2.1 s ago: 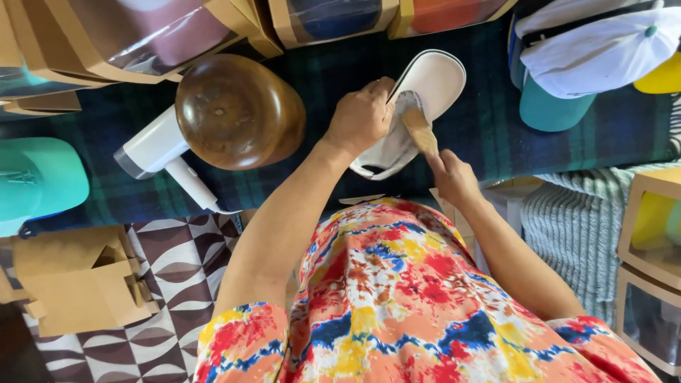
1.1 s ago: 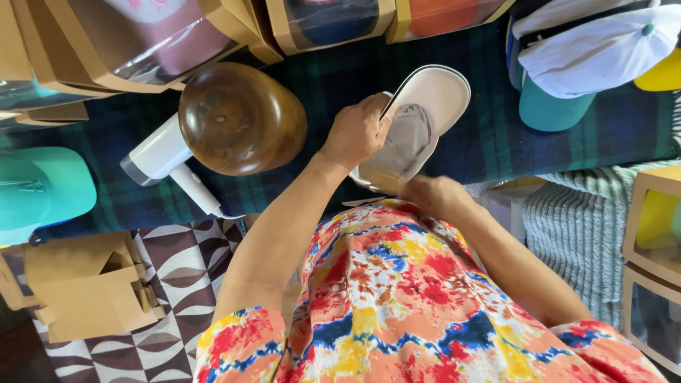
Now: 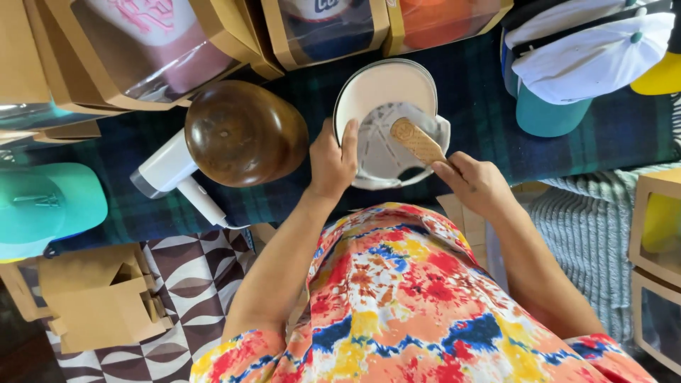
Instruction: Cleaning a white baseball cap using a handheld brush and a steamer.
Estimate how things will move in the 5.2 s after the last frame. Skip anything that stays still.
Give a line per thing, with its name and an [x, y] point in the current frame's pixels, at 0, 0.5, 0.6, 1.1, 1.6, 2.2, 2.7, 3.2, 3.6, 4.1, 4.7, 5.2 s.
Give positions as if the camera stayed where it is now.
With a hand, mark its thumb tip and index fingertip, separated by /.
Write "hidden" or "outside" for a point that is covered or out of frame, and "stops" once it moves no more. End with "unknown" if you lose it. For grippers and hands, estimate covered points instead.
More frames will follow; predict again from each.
white baseball cap with black patch: [390, 126] [371, 121] [372, 132] [393, 126] [383, 121] [392, 129] [389, 135] [388, 134] [397, 143] [384, 138] [392, 142] [385, 142]
wooden handheld brush: [422, 146] [421, 144] [425, 137] [439, 122] [379, 143] [385, 144] [390, 141] [395, 149] [406, 153] [406, 152] [406, 134] [374, 163]
left hand: [354, 123]/[349, 127] [341, 143]/[311, 131] [348, 172]/[335, 163] [342, 141]/[336, 142] [371, 173]/[364, 172] [372, 184]/[367, 181] [376, 186]/[370, 186] [364, 181]/[360, 179] [366, 187]/[363, 184] [366, 188]/[362, 189] [364, 186]/[359, 181] [354, 175]/[349, 182]
right hand: [437, 167]/[451, 174] [435, 163]/[448, 177] [434, 155]/[449, 165] [448, 151]/[463, 147] [396, 181]/[393, 145] [401, 169]/[397, 144] [399, 162]/[399, 143] [407, 171]/[407, 151] [410, 170]/[410, 150] [420, 175]/[420, 160] [422, 155]/[422, 143] [381, 185]/[380, 172]

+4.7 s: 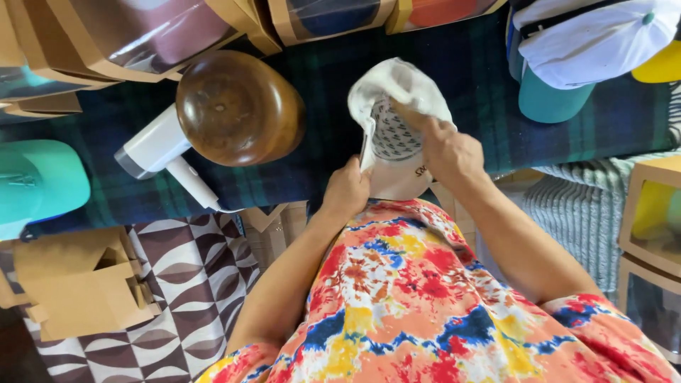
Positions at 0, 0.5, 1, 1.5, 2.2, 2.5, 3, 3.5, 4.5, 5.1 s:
white baseball cap with black patch: [398, 126] [393, 123] [393, 130] [380, 136] [379, 130] [386, 131] [391, 129] [389, 134] [382, 107] [404, 118]
wooden handheld brush: [413, 117] [379, 146] [429, 116] [380, 156] [388, 153] [406, 137] [389, 157] [437, 136] [408, 118] [384, 185]
left hand: [368, 170]/[362, 165] [360, 158]/[354, 165] [351, 141]/[349, 128] [344, 174]/[337, 171] [346, 168]/[338, 165] [349, 169]/[341, 166] [349, 164]/[341, 159] [342, 162]/[337, 161] [341, 127]/[330, 119] [377, 96]/[378, 83]
right hand: [429, 139]/[429, 126] [387, 169]/[386, 156] [431, 139]/[440, 128] [389, 173]/[394, 170] [399, 166]/[404, 174] [410, 148]/[411, 154] [401, 170]/[407, 179] [435, 154]/[439, 165] [411, 138]/[419, 155] [401, 197]/[416, 197]

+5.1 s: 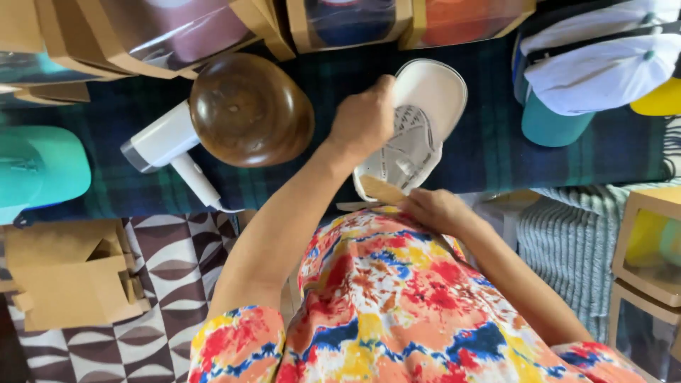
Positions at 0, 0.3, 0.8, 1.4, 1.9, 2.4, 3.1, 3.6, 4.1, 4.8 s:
white baseball cap with black patch: [413, 128] [437, 125] [420, 121] [428, 143] [435, 149] [423, 160] [424, 155] [427, 148] [420, 155] [417, 121]
wooden handheld brush: [387, 193] [390, 187] [476, 130] [382, 148] [377, 137] [421, 116] [442, 96] [402, 126] [411, 135] [453, 138]
left hand: [388, 104]/[390, 91] [412, 113]/[420, 96] [380, 102]/[370, 96] [378, 163]/[364, 144] [403, 170]/[382, 150] [384, 180]/[370, 161] [375, 178]/[364, 155] [377, 179]/[366, 157] [367, 160]/[359, 143] [361, 150]/[363, 137]
right hand: [404, 205]/[418, 206] [398, 206]/[410, 197] [479, 156]/[478, 174] [398, 160]/[412, 164] [398, 157]/[411, 153] [422, 140]/[434, 151] [438, 122]/[447, 132] [414, 143]/[425, 145] [422, 154]/[435, 158] [458, 161]/[464, 182]

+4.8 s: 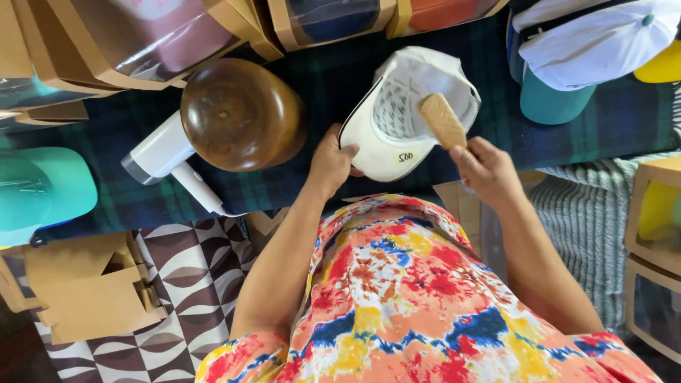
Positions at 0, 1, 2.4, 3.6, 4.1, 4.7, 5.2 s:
white baseball cap with black patch: [409, 112] [393, 115] [332, 127] [251, 141] [346, 141] [349, 135] [348, 135]
wooden handheld brush: [447, 126] [430, 117] hidden [446, 125] stops
round wooden hat block: [243, 114] [243, 114] [243, 114] [220, 77] [336, 73] hidden hidden
left hand: [355, 145]/[355, 132] [360, 169]/[353, 163] [352, 255]/[342, 224] [176, 117]/[191, 126] [280, 103]/[283, 105] [276, 98]/[284, 103] [303, 167]/[299, 161]
right hand: [452, 149]/[461, 170] [431, 142]/[442, 119] [367, 76]/[351, 56] [197, 70]/[213, 67] [343, 74]/[334, 65] [382, 70]/[380, 70] [396, 158]/[403, 140]

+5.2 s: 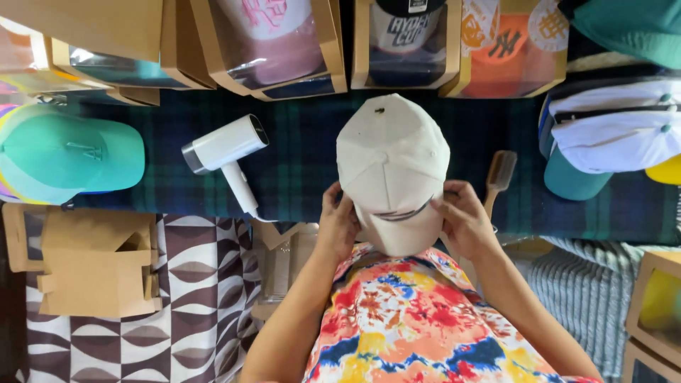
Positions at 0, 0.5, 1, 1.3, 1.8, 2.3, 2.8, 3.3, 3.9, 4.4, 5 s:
white baseball cap with black patch: [393, 172] [393, 175] [394, 176] [393, 176] [392, 177] [392, 177] [392, 177] [392, 177] [389, 172] [382, 181] [385, 165]
wooden handheld brush: [498, 181] [498, 181] [498, 181] [498, 181] [498, 181] [498, 181] [498, 181] [498, 181] [498, 175] [342, 166] [406, 90]
left hand: [350, 191]/[342, 185] [348, 193]/[348, 195] [374, 115]/[378, 117] [364, 116]/[368, 125] [341, 201]/[342, 199] [353, 210]/[355, 208] [376, 135]/[376, 117] [361, 221]/[359, 219] [385, 227]/[390, 221] [386, 229]/[388, 217] [407, 206]/[411, 205]
right hand: [436, 201]/[442, 186] [430, 202]/[430, 197] [403, 110]/[405, 113] [418, 114]/[410, 115] [440, 199]/[434, 194] [423, 208]/[421, 201] [422, 125]/[410, 112] [416, 118]/[407, 116] [498, 201]/[508, 186] [380, 175]/[363, 160] [438, 115]/[421, 100]

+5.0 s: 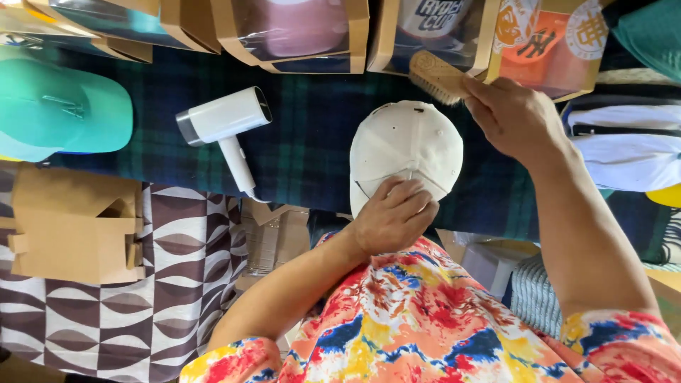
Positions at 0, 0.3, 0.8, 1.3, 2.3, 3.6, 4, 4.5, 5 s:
white baseball cap with black patch: [405, 160] [407, 158] [408, 159] [412, 163] [413, 163] [395, 167] [393, 167] [395, 168] [403, 172]
wooden handheld brush: [445, 81] [463, 80] [493, 98] [494, 111] [515, 122] [484, 171] [483, 191] [488, 133] [496, 163]
left hand: [426, 207]/[430, 206] [435, 204]/[437, 197] [425, 180]/[420, 177] [417, 184]/[412, 180] [414, 184]/[409, 183] [365, 203]/[353, 187] [359, 203]/[358, 202] [356, 202]/[355, 203] [375, 215]/[373, 212]
right hand: [468, 110]/[452, 91] [474, 107]/[468, 83] [488, 138]/[491, 115] [478, 151]/[473, 125] [480, 165]/[479, 139] [467, 204]/[468, 200] [466, 209]/[448, 214] [480, 149]/[476, 160] [470, 204]/[480, 191]

